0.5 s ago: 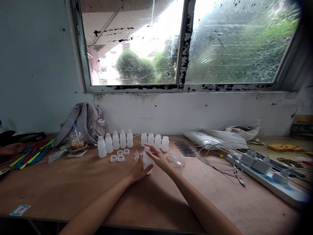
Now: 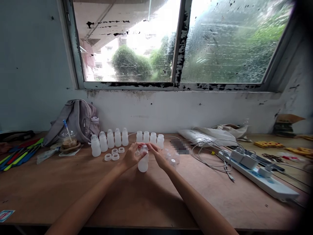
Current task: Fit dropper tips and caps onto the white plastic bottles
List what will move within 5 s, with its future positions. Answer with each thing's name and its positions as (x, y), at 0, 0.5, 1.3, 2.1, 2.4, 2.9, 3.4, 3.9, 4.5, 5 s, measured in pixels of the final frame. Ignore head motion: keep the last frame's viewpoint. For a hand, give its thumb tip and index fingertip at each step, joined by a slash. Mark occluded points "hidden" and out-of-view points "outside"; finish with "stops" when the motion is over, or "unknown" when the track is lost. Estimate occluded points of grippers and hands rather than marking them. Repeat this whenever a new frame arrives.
white plastic bottle: (143, 161) (136, 133) hidden (133, 136) stops
white screw ring: (115, 157) (115, 157) (115, 157) (115, 157) (115, 153) (127, 155) (138, 163) (137, 164) (139, 161) (143, 157)
clear silicone tip: hidden (143, 153) (143, 153) (143, 153) (143, 153) (137, 165) (138, 164) (137, 162) (138, 159) (141, 157)
left hand: (145, 152)/(145, 145) (136, 127)/(135, 122) unknown
right hand: (149, 145)/(144, 145) (152, 143)/(148, 144) (149, 148)/(147, 151) (148, 152)/(147, 152) (145, 155)/(144, 151) (140, 165)/(138, 161) (144, 157)/(142, 155) (145, 160)/(141, 155) (142, 158)/(142, 158) (145, 156)/(145, 154)

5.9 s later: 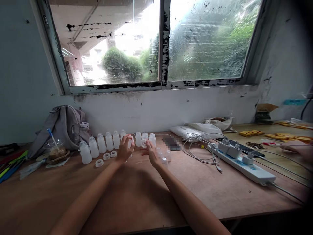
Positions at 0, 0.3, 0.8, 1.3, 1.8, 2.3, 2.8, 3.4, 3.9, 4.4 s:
white plastic bottle: (130, 144) (129, 161) (129, 165) (129, 167) (130, 168) (130, 168) (130, 169) (131, 169) (131, 171) (130, 159)
white screw ring: (145, 143) (139, 148) (132, 154) (133, 156) (135, 159) (135, 158) (134, 159) (132, 160) (133, 159) (132, 153)
clear silicone tip: (145, 142) (140, 146) (137, 149) (134, 152) hidden hidden hidden hidden hidden hidden
left hand: (133, 143)/(134, 140) (134, 157)/(132, 150) (138, 163)/(135, 158) (138, 168)/(137, 157) (139, 171)/(137, 161) (139, 170)/(137, 161) (139, 169)/(138, 160) (140, 166)/(138, 158) (139, 166)/(138, 162) (137, 163)/(133, 156)
right hand: (147, 142)/(143, 141) (142, 145)/(140, 141) (136, 152)/(135, 142) (137, 150)/(135, 150) (137, 150)/(142, 153) (137, 150)/(139, 153) (136, 153)/(135, 152) (133, 154)/(133, 152) (134, 155)/(131, 154) (131, 154)/(130, 150)

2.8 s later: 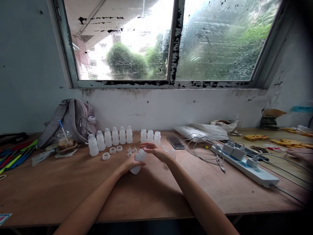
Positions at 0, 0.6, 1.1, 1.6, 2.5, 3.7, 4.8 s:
white plastic bottle: (138, 163) (139, 163) (139, 164) (138, 153) (135, 160) (135, 161) (135, 136)
clear plastic cap: hidden hidden hidden hidden (162, 157) (141, 147) (136, 128)
left hand: (146, 164)/(145, 156) (146, 161)/(144, 154) (146, 161)/(145, 157) (144, 158)/(140, 152) (143, 160)/(139, 155) (143, 160)/(141, 151) (122, 152)/(121, 151)
right hand: (145, 149)/(142, 147) (141, 149)/(140, 148) (142, 150)/(139, 149) (139, 149)/(138, 146) (164, 158)/(163, 154) (142, 146)/(141, 144) (137, 128)/(136, 124)

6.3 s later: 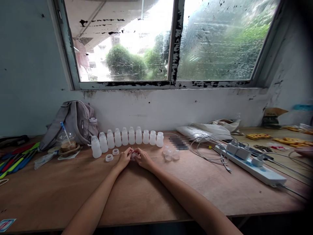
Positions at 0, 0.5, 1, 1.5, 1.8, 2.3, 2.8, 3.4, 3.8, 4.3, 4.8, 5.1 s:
white plastic bottle: (146, 137) (146, 137) (146, 137) (146, 137) (146, 136) (146, 148) (145, 152) (146, 152) (147, 153) (147, 154) stops
white screw ring: (134, 156) (137, 154) (138, 154) (138, 153) (132, 150) (133, 150) (137, 150) stops
clear silicone tip: (135, 155) (138, 152) (138, 152) (136, 153) (130, 150) (131, 150) (134, 150) (135, 152) (136, 150) (136, 152) (136, 151) hidden
left hand: (133, 151)/(134, 153) (138, 154)/(138, 152) (138, 156)/(138, 153) (137, 150)/(137, 152) (131, 148)/(131, 150) (130, 148)/(130, 147) (134, 148)/(135, 149) (134, 148)/(135, 151) (136, 151)/(136, 145) (136, 150)/(134, 147) (136, 150)/(136, 148) (135, 148)/(138, 150)
right hand: (138, 157)/(134, 153) (141, 153)/(140, 152) (141, 154)/(141, 152) (140, 152)/(139, 149) (146, 140)/(146, 132) (149, 141)/(148, 141) (144, 154)/(146, 146) (146, 157)/(143, 147) (146, 158)/(144, 147) (147, 160)/(144, 148) (145, 160)/(143, 151) (143, 158)/(143, 148)

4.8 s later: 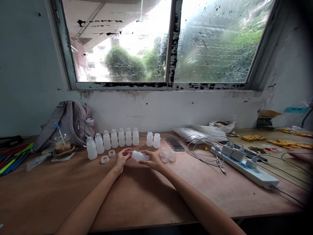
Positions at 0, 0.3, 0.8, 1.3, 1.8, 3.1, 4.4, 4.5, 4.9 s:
white plastic bottle: (141, 157) (141, 156) (140, 154) (133, 157) (138, 161) (138, 159) (143, 137) stops
white screw ring: (134, 155) (134, 153) (135, 150) (134, 147) (143, 153) (143, 151) hidden hidden hidden
white screw ring: (112, 153) (112, 153) (112, 153) (112, 153) (112, 153) (112, 153) hidden hidden (121, 155)
clear silicone tip: (132, 153) hidden hidden hidden (145, 149) hidden hidden hidden hidden
clear plastic cap: (165, 159) (165, 159) (165, 159) (165, 159) (154, 144) (144, 148) (143, 129) stops
left hand: (132, 152)/(132, 149) (131, 149)/(134, 151) (134, 149)/(138, 148) (135, 151)/(136, 151) (142, 157)/(141, 155) (143, 158)/(140, 155) (120, 155)/(118, 153) (121, 155)/(119, 154) (123, 156)/(122, 155)
right hand: (140, 162)/(139, 152) (139, 160)/(139, 150) (139, 156)/(139, 152) (163, 147)/(163, 147) (158, 142)/(157, 142) (144, 146)/(144, 149) (143, 129)/(144, 128) stops

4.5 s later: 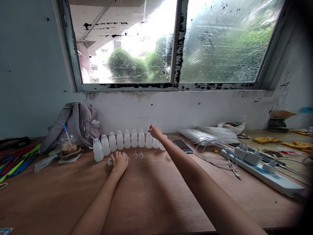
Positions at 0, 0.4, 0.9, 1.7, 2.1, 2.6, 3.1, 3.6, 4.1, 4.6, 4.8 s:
white screw ring: hidden (128, 158) (130, 157) (138, 164) (139, 164) (142, 164) (144, 162) (146, 162) (147, 161) (139, 156) (139, 156)
clear silicone tip: (141, 155) (141, 155) (141, 155) (144, 160) (144, 161) (142, 162) (144, 159) (143, 161) (143, 160) (136, 156) (136, 155)
left hand: (128, 158)/(125, 156) (130, 158)/(128, 157) (133, 158)/(130, 153) (142, 166)/(140, 160) (142, 166)/(138, 160) (139, 155)/(139, 159) (142, 158)/(143, 158) (142, 162)/(144, 160) (144, 158)/(143, 159) (137, 154)/(136, 155) (137, 153)/(136, 153)
right hand: (149, 130)/(150, 129) (150, 131)/(150, 129) (149, 138)/(146, 137) (148, 161)/(144, 157) (148, 161)/(144, 158) (144, 164)/(141, 159) (147, 159)/(148, 159) (147, 160)/(148, 159) (146, 160)/(145, 158) (155, 142)/(156, 135) (156, 141)/(156, 139)

